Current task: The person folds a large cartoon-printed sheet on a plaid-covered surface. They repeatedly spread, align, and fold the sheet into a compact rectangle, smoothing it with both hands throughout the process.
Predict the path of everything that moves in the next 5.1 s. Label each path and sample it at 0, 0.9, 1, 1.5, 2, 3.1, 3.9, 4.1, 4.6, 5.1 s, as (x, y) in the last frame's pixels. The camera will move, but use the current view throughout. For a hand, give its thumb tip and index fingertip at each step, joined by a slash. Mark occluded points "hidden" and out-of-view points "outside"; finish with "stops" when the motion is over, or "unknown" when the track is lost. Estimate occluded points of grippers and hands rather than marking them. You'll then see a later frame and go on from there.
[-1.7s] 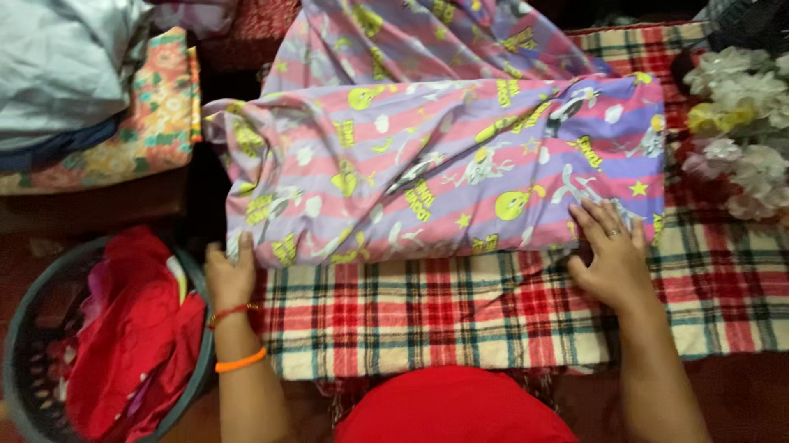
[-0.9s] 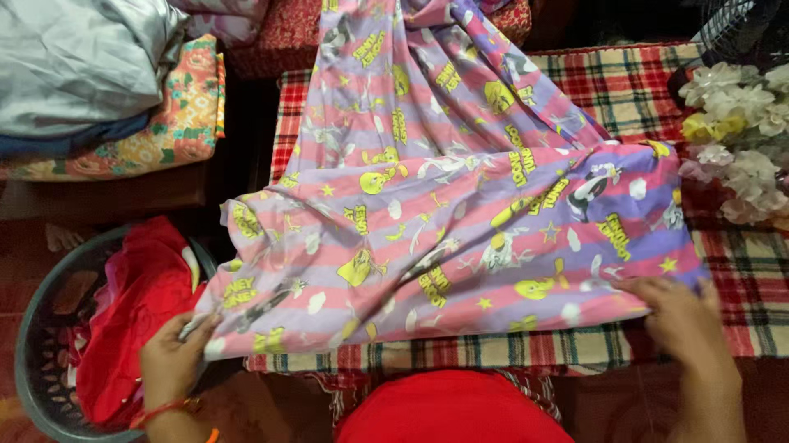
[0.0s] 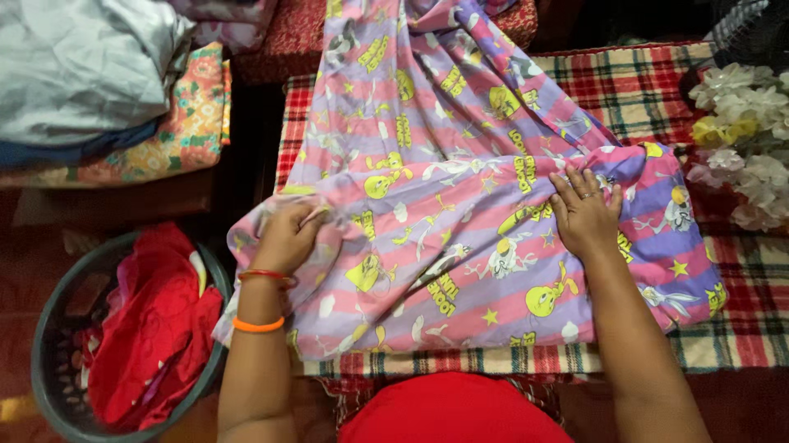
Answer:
pink and purple cartoon-printed sheet: (456, 215) (465, 210) (458, 207) (450, 210) (431, 194) (428, 171) (435, 162) (454, 158) (460, 180) (458, 184)
left hand: (320, 215)/(318, 211) (296, 176)/(293, 174) (297, 167)/(288, 169) (314, 134)/(310, 154) (265, 107)/(266, 122) (239, 55)/(244, 55) (289, 89)/(268, 76) (346, 172)/(316, 127) (291, 193)/(288, 190) (310, 198)/(258, 177)
right hand: (552, 199)/(553, 175) (555, 201)/(555, 179) (556, 200)/(557, 178) (553, 128)/(582, 103) (619, 94)/(625, 102) (603, 39)/(617, 51) (569, 72)/(599, 39) (521, 148)/(538, 117) (490, 203)/(500, 171) (625, 171)/(660, 149)

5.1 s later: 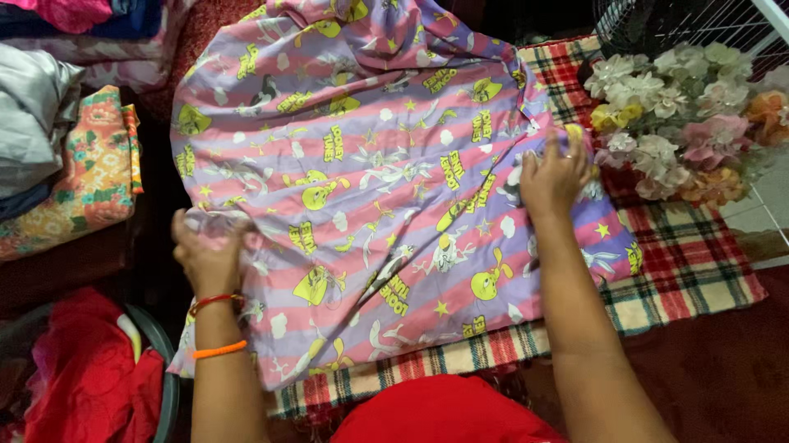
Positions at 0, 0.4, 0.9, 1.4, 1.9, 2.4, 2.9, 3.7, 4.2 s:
pink and purple cartoon-printed sheet: (388, 191) (382, 191) (381, 192) (387, 181) (381, 195) (388, 190) (375, 190) (386, 217) (378, 169)
left hand: (240, 230)/(179, 218) (215, 226)/(207, 212) (212, 231)/(181, 216) (304, 243)/(284, 215) (259, 386)/(270, 314) (241, 372)/(252, 327) (175, 356)/(185, 341) (172, 295)/(187, 291) (227, 222)/(231, 214)
right hand: (527, 154)/(550, 130) (546, 132)/(552, 127) (531, 144)/(541, 133) (553, 155)/(559, 134) (542, 317)/(501, 263) (564, 269)/(538, 254) (572, 249)/(563, 243) (564, 186)/(542, 167) (499, 139)/(500, 121)

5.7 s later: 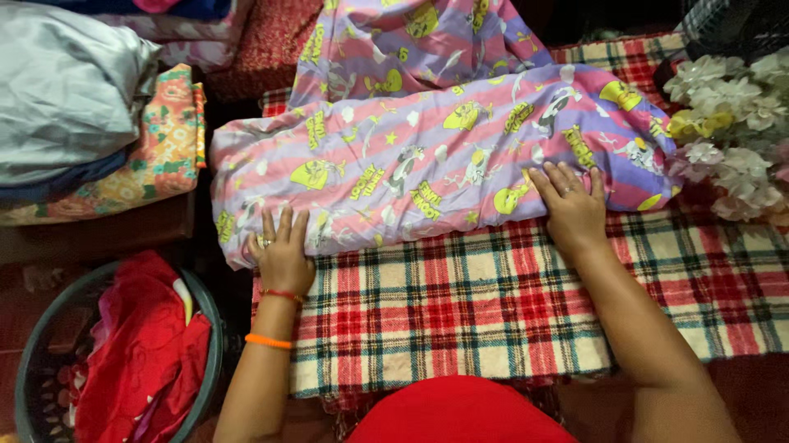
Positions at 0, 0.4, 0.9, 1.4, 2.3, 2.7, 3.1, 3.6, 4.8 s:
pink and purple cartoon-printed sheet: (432, 148) (431, 156) (440, 215) (435, 214) (421, 186) (428, 181) (425, 177) (423, 175) (423, 202)
left hand: (302, 254)/(306, 215) (259, 249)/(272, 238) (308, 331)/(331, 311) (314, 153)/(296, 152) (241, 139)/(235, 129) (289, 87)/(277, 73) (320, 52)/(288, 42) (263, 117)/(254, 105) (295, 88)/(271, 82)
right hand: (557, 199)/(533, 172) (598, 224)/(574, 213) (585, 266)/(574, 245) (523, 122)/(550, 108) (581, 106)/(597, 89) (536, 23)/(560, 2) (500, 33)/(507, 32) (568, 94)/(560, 90) (482, 81)/(492, 59)

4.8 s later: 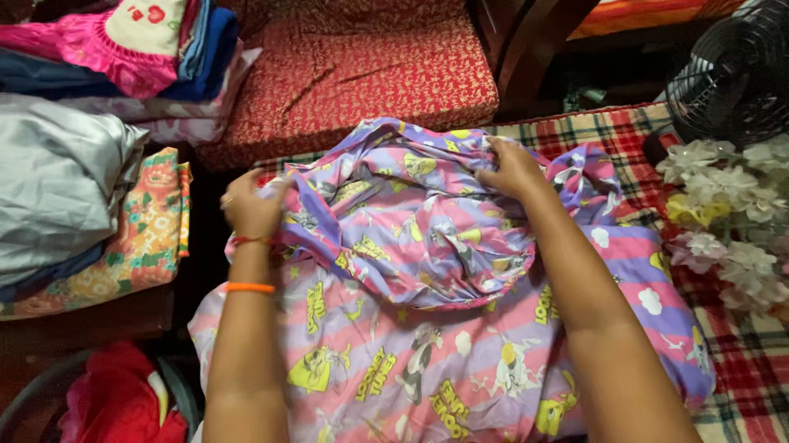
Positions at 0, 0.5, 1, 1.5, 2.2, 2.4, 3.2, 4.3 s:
pink and purple cartoon-printed sheet: (425, 295) (426, 287) (418, 262) (415, 285) (416, 282) (410, 281) (424, 279) (437, 308)
left hand: (287, 184)/(262, 176) (225, 161)/(220, 150) (135, 139)/(121, 128) (248, 221)/(255, 208) (197, 186)/(201, 168) (202, 181)/(206, 161) (214, 180)/(211, 175) outside/(211, 432)
right hand: (479, 171)/(487, 148) (585, 112)/(576, 97) (591, 97)/(595, 70) (566, 160)/(561, 147) (568, 129)/(571, 134) (544, 142)/(539, 127) (518, 157)/(518, 150) (652, 340)/(639, 331)

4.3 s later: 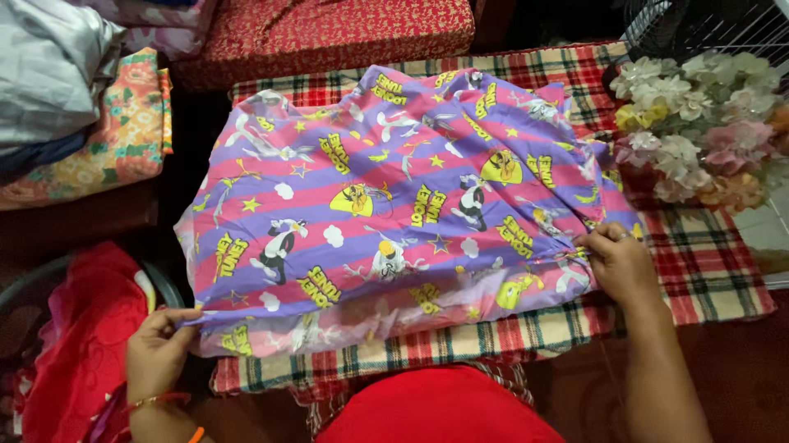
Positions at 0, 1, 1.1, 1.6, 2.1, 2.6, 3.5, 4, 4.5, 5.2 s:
pink and purple cartoon-printed sheet: (407, 209) (406, 217) (402, 215) (401, 210) (397, 220) (395, 225) (387, 220) (399, 215) (386, 215) (372, 218)
left hand: (193, 322)/(197, 311) (210, 260)/(229, 262) (221, 254)/(223, 271) (204, 214)/(213, 216) (194, 231)/(204, 225) (220, 212)/(237, 211) (187, 196)/(204, 202) (214, 201)/(215, 206) (215, 201)/(212, 198) (154, 124)/(162, 119)
right hand: (594, 244)/(583, 235) (611, 192)/(600, 203) (592, 183)/(586, 198) (582, 134)/(576, 139) (588, 184)/(583, 168) (555, 196)/(556, 179) (555, 123)/(562, 112) (559, 157)/(555, 128) (553, 139)/(551, 107) (515, 98)/(511, 92)

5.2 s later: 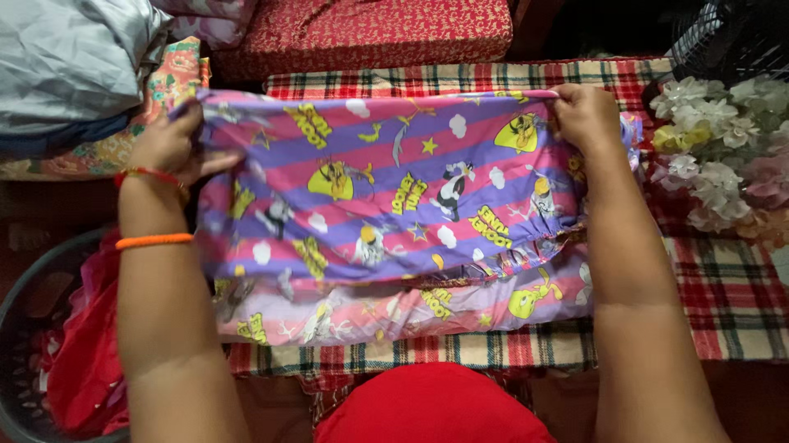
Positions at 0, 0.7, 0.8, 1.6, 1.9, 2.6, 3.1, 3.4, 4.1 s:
pink and purple cartoon-printed sheet: (401, 215) (416, 215) (430, 222) (430, 235) (428, 237) (432, 241) (435, 233) (439, 234) (439, 244)
left hand: (196, 106)/(202, 101) (201, 241)/(193, 212) (222, 264)/(206, 246) (223, 267)/(203, 254) (189, 264)/(186, 257) (365, 291)/(364, 262) (419, 318)/(422, 287) (376, 251)/(379, 238) (214, 150)/(213, 162)
right hand: (558, 102)/(553, 96) (588, 202)/(586, 196) (576, 233)/(570, 222) (596, 237)/(605, 240) (628, 221)/(623, 208) (631, 239)/(631, 228) (509, 226)/(518, 192) (519, 231)/(536, 197) (522, 223)/(540, 191)

